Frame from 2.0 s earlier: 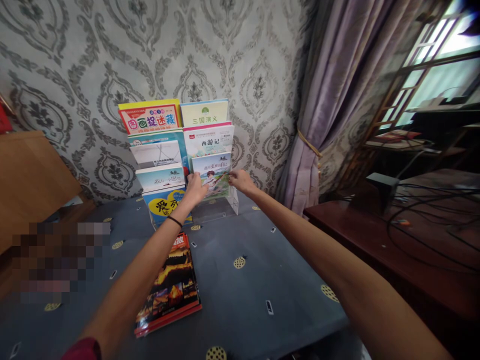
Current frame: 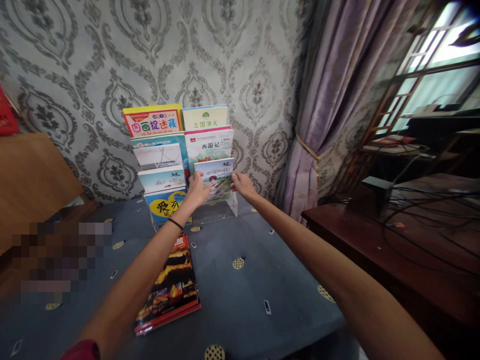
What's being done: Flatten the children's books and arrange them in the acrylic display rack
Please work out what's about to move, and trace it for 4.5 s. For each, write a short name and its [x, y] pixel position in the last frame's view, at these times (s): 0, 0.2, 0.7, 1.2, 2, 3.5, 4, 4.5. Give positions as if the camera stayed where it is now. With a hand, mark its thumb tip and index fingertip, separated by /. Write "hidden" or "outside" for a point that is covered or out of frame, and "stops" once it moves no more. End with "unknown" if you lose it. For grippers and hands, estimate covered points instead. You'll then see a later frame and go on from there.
red book with golden landmarks cover (名胜典故): [169, 282] [169, 282] [169, 282] [167, 275] [153, 279] [105, 281] [105, 281] hidden
red folk culture book (民俗文化): hidden hidden hidden hidden [175, 277] [161, 278] [175, 270] [195, 266]
left hand: [208, 186]/[204, 175] [209, 186]/[205, 176] [183, 248]/[187, 236] [156, 256]/[152, 242] [137, 256]/[136, 245] [91, 259]/[94, 252] [92, 256]/[94, 253] unknown
right hand: [231, 174]/[228, 181] [231, 174]/[229, 181] [216, 217]/[211, 220] [183, 258]/[176, 247] [178, 261]/[173, 249] [147, 318]/[138, 295] [163, 321]/[156, 300] [190, 308]/[181, 285]

